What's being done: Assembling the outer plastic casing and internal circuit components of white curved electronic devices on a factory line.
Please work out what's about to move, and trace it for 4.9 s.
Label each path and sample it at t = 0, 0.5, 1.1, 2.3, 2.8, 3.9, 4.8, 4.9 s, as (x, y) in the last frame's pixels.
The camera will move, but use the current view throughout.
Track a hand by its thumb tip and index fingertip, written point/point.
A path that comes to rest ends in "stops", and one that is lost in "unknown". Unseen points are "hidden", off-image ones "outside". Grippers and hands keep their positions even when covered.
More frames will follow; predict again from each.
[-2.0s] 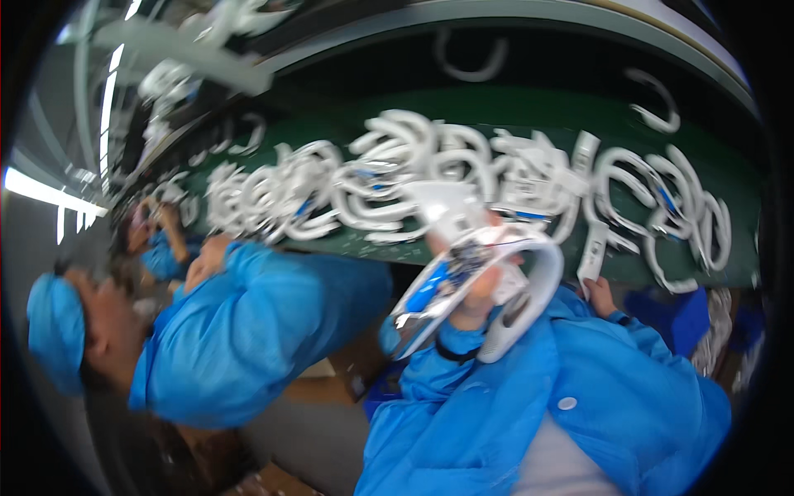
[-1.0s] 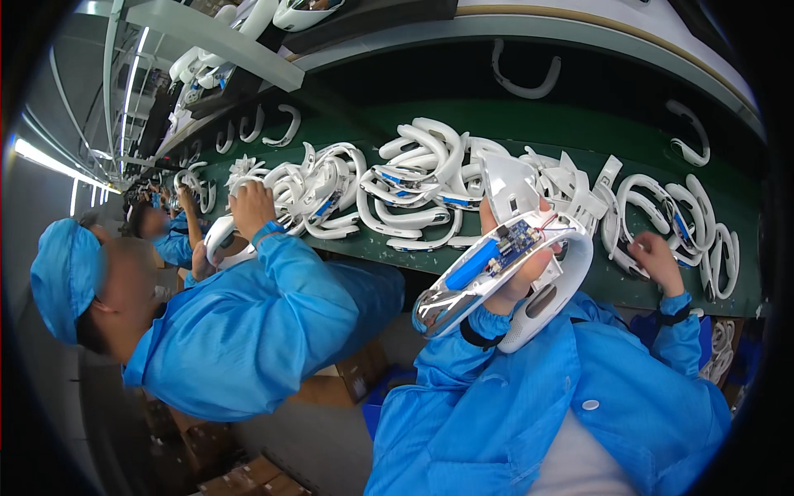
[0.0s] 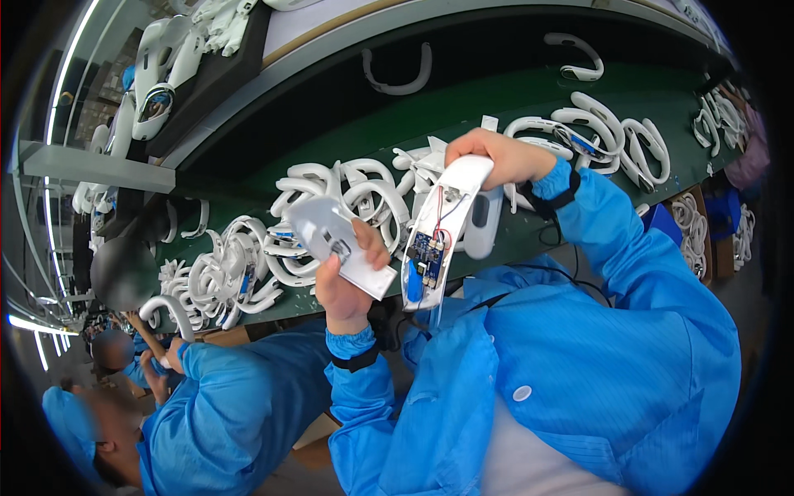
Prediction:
white neck fan body with circuit board and blue battery: (447, 217) (443, 211) (432, 231) (456, 202) (440, 228) (449, 211) (484, 198) (475, 204)
curved white cover panel: (337, 242) (474, 259) (370, 268) (398, 233) (406, 248) (393, 284) (423, 238) (414, 246)
left hand: (333, 261)/(360, 236) (478, 283)/(473, 240) (384, 283)/(392, 252) (408, 257)/(390, 221) (401, 262)/(422, 230) (378, 284)/(398, 255) (440, 260)/(396, 216) (419, 252)/(420, 221)
right hand: (473, 196)/(449, 183) (431, 174)/(418, 148) (444, 176)/(401, 204) (441, 183)/(411, 190) (424, 251)/(401, 236) (463, 155)/(406, 178) (498, 148)/(436, 173) (475, 164)/(433, 195)

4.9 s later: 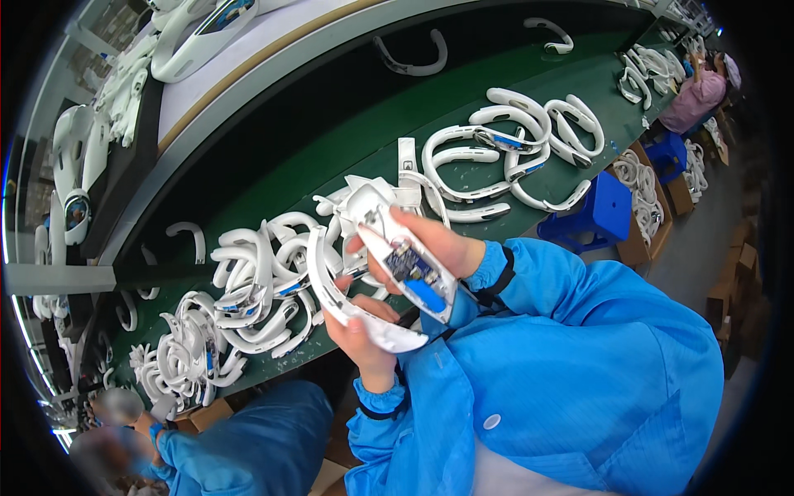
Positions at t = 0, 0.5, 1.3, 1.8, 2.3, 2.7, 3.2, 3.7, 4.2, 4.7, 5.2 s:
white neck fan body with circuit board and blue battery: (397, 248) (388, 237) (388, 217) (369, 285) (405, 271) (402, 291) (400, 317) (413, 285) (408, 287) (413, 297) (428, 267)
curved white cover panel: (345, 308) (373, 282) (346, 332) (335, 351) (398, 326) (397, 345) (383, 363) (387, 298) (382, 384) (426, 379) (403, 289)
second white neck fan body with blue battery: (413, 63) (413, 63) (448, 53) (557, 157) (541, 178) (513, 191) (498, 178) stops
left hand: (348, 317)/(347, 277) (349, 291)/(394, 243) (396, 271)/(413, 239) (195, 283)/(195, 278) (387, 338)/(404, 301) (374, 363)/(407, 326) (361, 380)/(393, 343) (362, 307)/(387, 275) (389, 397)/(383, 356) (438, 401)/(427, 358) (439, 310)/(372, 294)
right hand: (389, 207)/(352, 250) (417, 154)/(423, 171) (471, 67)/(469, 54) (549, 195)/(547, 180) (567, 206)/(560, 195) (556, 205)/(547, 197) (541, 166)/(527, 169) (399, 241)/(370, 265) (388, 247)/(367, 290) (404, 252)/(369, 290) (415, 259)/(384, 286)

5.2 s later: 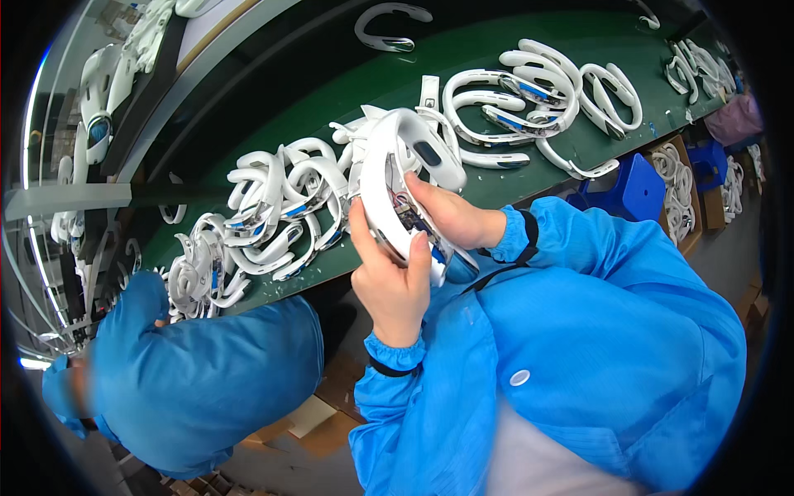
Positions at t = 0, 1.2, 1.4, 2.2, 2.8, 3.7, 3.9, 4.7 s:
white neck fan body with circuit board and blue battery: (416, 186) (367, 182) (340, 196) (322, 166) (319, 161) (323, 164) (327, 164) (345, 157)
curved white cover panel: (385, 205) (343, 206) (321, 231) (303, 199) (300, 182) (300, 190) (305, 189) (336, 173)
left hand: (419, 233)/(353, 206) (317, 196)/(299, 170) (294, 179)/(294, 166) (272, 168)/(281, 162) (259, 182)/(302, 162) (268, 182)/(315, 171) (277, 181)/(311, 173) (328, 202)/(331, 185)
right hand: (402, 176)/(370, 202) (341, 254)/(322, 197) (351, 298)/(314, 245) (331, 257)/(300, 224) (291, 169)/(287, 146) (299, 222)/(289, 163) (302, 222)/(290, 162) (339, 133)/(330, 166)

